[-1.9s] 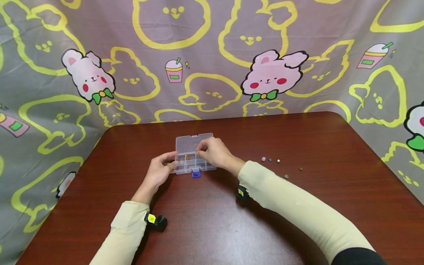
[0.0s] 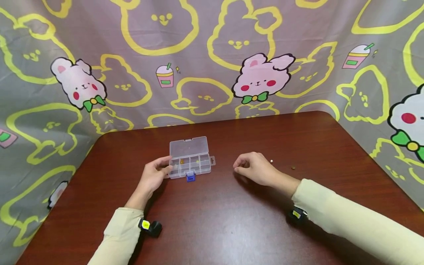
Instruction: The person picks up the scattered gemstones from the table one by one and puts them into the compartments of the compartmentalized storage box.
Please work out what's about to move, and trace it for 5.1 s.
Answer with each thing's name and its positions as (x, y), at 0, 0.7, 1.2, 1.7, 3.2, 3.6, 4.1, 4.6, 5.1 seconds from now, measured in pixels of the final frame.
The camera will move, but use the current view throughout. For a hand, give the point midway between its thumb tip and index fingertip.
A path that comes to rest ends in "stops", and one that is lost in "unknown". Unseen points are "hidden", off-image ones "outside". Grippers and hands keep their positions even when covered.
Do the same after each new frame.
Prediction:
small dark olive gemstone: (293, 168) (293, 168) (293, 168) (293, 168) (292, 166) (293, 166) (292, 166) (288, 164) (278, 162)
right hand: (235, 170) (267, 174) (286, 168) (297, 167) (294, 169) (294, 168) (293, 168) (289, 165) (279, 163)

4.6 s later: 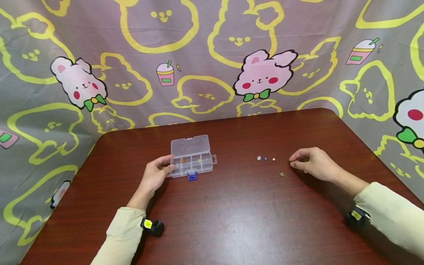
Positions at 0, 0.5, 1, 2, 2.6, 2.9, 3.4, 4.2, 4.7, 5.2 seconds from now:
small dark olive gemstone: (291, 163) (280, 160) (264, 160) (243, 156) (231, 155) (225, 156) (217, 156) (209, 154) (204, 153) (203, 154)
right hand: (291, 163) (281, 162) (265, 162) (244, 158) (232, 156) (225, 157) (217, 157) (208, 155) (203, 155) (203, 155)

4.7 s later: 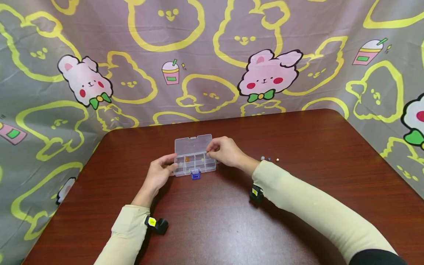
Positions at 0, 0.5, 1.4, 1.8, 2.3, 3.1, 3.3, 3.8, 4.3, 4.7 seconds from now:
right hand: (207, 154) (207, 154) (218, 156) (225, 158) (236, 163) (255, 170) (263, 171) (279, 174) (290, 175) (287, 177)

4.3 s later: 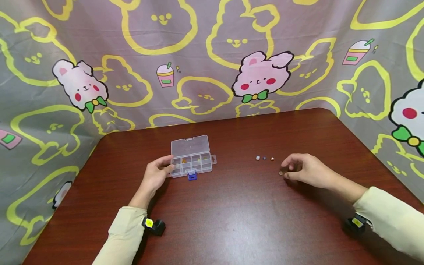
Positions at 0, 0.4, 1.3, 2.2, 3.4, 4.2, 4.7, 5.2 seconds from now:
round gray-green gemstone: (280, 173) (280, 173) (280, 173) (280, 173) (253, 170) (224, 168) (209, 167) (195, 167)
right hand: (284, 173) (281, 175) (280, 175) (281, 176) (254, 173) (224, 169) (208, 170) (195, 169)

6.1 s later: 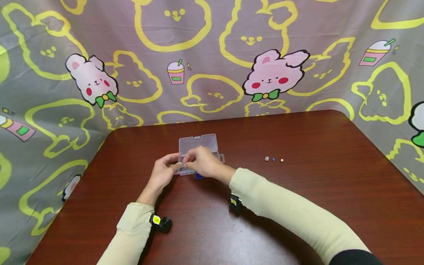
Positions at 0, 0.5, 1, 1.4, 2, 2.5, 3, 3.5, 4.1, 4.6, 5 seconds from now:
right hand: (184, 165) (182, 165) (187, 165) (198, 165) (221, 172) (254, 178) (281, 177) (289, 167) (284, 162) stops

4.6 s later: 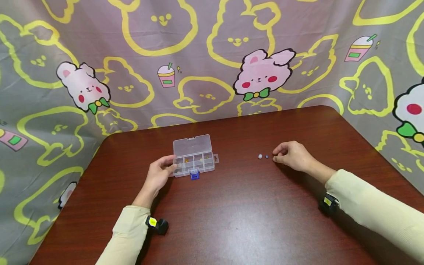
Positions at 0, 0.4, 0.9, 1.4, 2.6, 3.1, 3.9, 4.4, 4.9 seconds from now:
small white pearl bead: (274, 156) (274, 156) (274, 156) (274, 157) (252, 162) (236, 162) (211, 161) (197, 162) (187, 163)
right hand: (275, 158) (275, 158) (275, 159) (275, 159) (253, 163) (236, 165) (210, 164) (196, 165) (186, 164)

